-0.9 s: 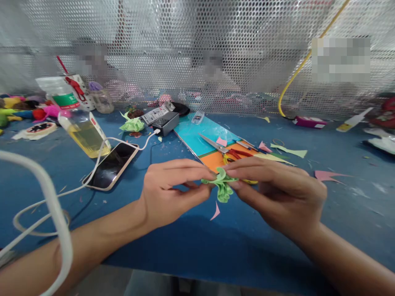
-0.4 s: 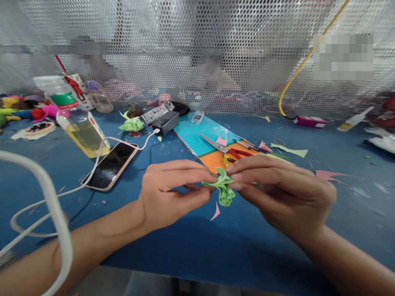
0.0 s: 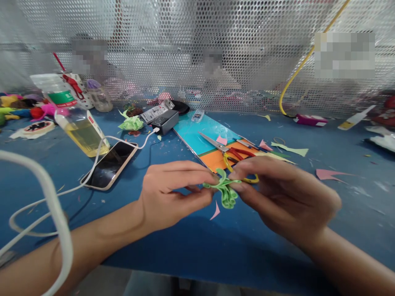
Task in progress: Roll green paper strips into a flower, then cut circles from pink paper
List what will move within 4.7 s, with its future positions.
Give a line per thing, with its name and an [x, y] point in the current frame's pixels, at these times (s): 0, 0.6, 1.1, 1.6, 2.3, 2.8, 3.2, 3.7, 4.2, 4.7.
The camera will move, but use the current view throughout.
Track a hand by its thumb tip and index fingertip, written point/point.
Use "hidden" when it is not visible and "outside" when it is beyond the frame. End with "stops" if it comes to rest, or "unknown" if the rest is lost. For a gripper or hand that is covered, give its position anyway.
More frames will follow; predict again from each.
green folded paper flower: [225, 188] [218, 185] [221, 187] [220, 189] [216, 172] [212, 165] [209, 160] [218, 169] [217, 176] [215, 179]
left hand: [210, 183]/[217, 184] [209, 183]/[215, 184] [211, 186]/[219, 185] [210, 184]/[218, 188] [203, 173]/[210, 172] [202, 169]/[205, 166] [206, 167]/[203, 162] [209, 174]/[214, 169] [211, 179]/[216, 175] [218, 182]/[214, 170]
right hand: [233, 184]/[238, 171] [233, 185]/[222, 192] [228, 190]/[244, 194] [231, 190]/[242, 186] [225, 187]/[229, 185] [222, 184]/[218, 187] [216, 181]/[213, 181] [216, 178]/[226, 189] [225, 176]/[224, 175] [220, 179]/[223, 179]

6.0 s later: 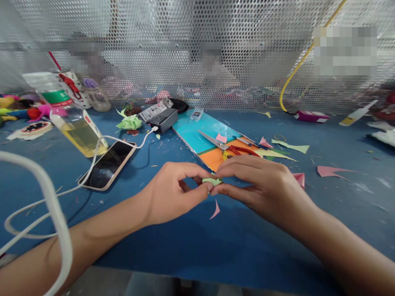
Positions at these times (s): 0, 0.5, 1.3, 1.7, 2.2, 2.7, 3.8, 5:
green folded paper flower: [212, 182] [217, 189] [212, 192] [214, 180] [219, 183] [216, 192] [215, 194] [211, 192]
left hand: [212, 185]/[215, 191] [214, 174]/[212, 176] [212, 183]/[214, 180] [213, 174]/[217, 171] [217, 182]/[220, 174] [212, 180]/[216, 175] [210, 183]/[215, 188] [207, 185]/[208, 189]
right hand: [215, 186]/[217, 181] [220, 189]/[222, 190] [214, 192]/[211, 192] [215, 179]/[224, 180] [216, 176]/[228, 179] [216, 177]/[218, 181] [219, 181]/[218, 191] [215, 183]/[213, 191]

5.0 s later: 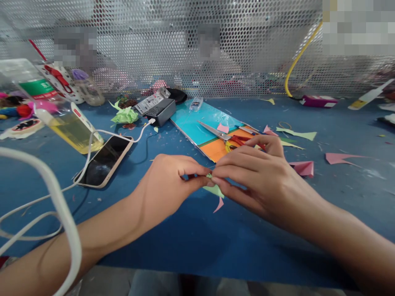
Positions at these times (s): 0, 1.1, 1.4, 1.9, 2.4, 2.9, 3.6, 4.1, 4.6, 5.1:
green folded paper flower: [213, 186] [214, 174] [214, 176] [214, 174] [224, 167] [223, 157] [221, 156] [219, 153] [220, 156] [215, 172]
left hand: [208, 178]/[210, 183] [208, 179]/[214, 182] [211, 173]/[214, 180] [212, 177]/[213, 185] [216, 175]/[212, 175] [212, 172]/[214, 155] [211, 160]/[209, 154] [209, 157]/[208, 152] [210, 161]/[210, 151] [204, 167]/[210, 170]
right hand: [217, 176]/[215, 184] [221, 170]/[219, 181] [222, 170]/[220, 180] [223, 172]/[221, 181] [250, 146]/[231, 145] [233, 147]/[216, 140] [216, 162]/[211, 148] [219, 156]/[211, 144] [217, 167]/[211, 145] [220, 173]/[206, 150]

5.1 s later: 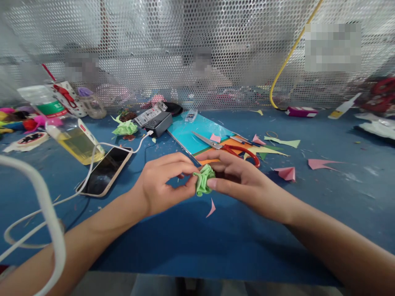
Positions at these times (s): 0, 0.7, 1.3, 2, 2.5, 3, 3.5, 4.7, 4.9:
green folded paper flower: [204, 179] [204, 184] [204, 185] [203, 186] [201, 181] [199, 179] [198, 178] [203, 186] [200, 189]
left hand: [195, 175]/[200, 178] [199, 181]/[200, 184] [201, 183]/[203, 188] [201, 182]/[203, 192] [204, 186]/[200, 191] [203, 190]/[196, 194] [210, 196]/[190, 193] [199, 183]/[202, 185] [199, 182]/[202, 186]
right hand: [207, 180]/[197, 160] [207, 179]/[208, 185] [208, 178]/[209, 184] [207, 179]/[208, 187] [206, 183]/[207, 192] [206, 184]/[205, 193] [209, 183]/[202, 188] [206, 182]/[208, 182] [206, 182]/[207, 180]

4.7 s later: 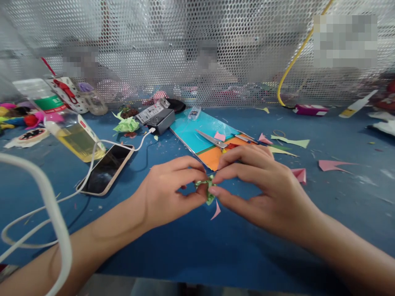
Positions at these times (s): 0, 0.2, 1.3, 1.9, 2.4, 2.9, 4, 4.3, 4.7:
green folded paper flower: [209, 188] [205, 190] [207, 184] [205, 180] [207, 177] [213, 174] [210, 172] [207, 174] [206, 178]
left hand: [204, 185]/[208, 187] [204, 183]/[208, 188] [203, 188]/[204, 192] [209, 190]/[202, 196] [217, 193]/[206, 189] [207, 182]/[206, 177] [204, 177]/[210, 178] [205, 181]/[204, 187] [209, 187]/[203, 191]
right hand: [212, 184]/[215, 184] [212, 184]/[213, 182] [214, 188]/[211, 187] [215, 183]/[209, 192] [211, 176]/[199, 165] [216, 177]/[207, 164] [219, 174]/[214, 181] [217, 181]/[214, 187] [217, 183]/[210, 191]

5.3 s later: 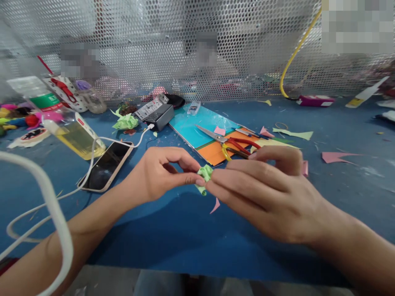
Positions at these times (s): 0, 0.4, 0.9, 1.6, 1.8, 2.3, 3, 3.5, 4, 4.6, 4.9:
green folded paper flower: [204, 178] [204, 168] [208, 164] [204, 173] [205, 163] [202, 158] [202, 162] [199, 159] [197, 159] [183, 129] [186, 128]
left hand: [204, 176]/[198, 172] [202, 175]/[201, 177] [202, 174]/[206, 174] [208, 182]/[197, 183] [201, 170]/[196, 173] [193, 154]/[191, 150] [207, 167]/[200, 153] [205, 163]/[200, 152] [200, 156]/[197, 151] [185, 124]/[183, 122] [185, 125]/[184, 120]
right hand: [225, 182]/[209, 191] [212, 172]/[210, 170] [216, 167]/[211, 171] [213, 179]/[206, 182] [217, 170]/[210, 170] [208, 154]/[201, 147] [208, 154]/[203, 154] [206, 154]/[202, 150] [210, 147]/[206, 149] [209, 157]/[201, 160] [213, 154]/[203, 158]

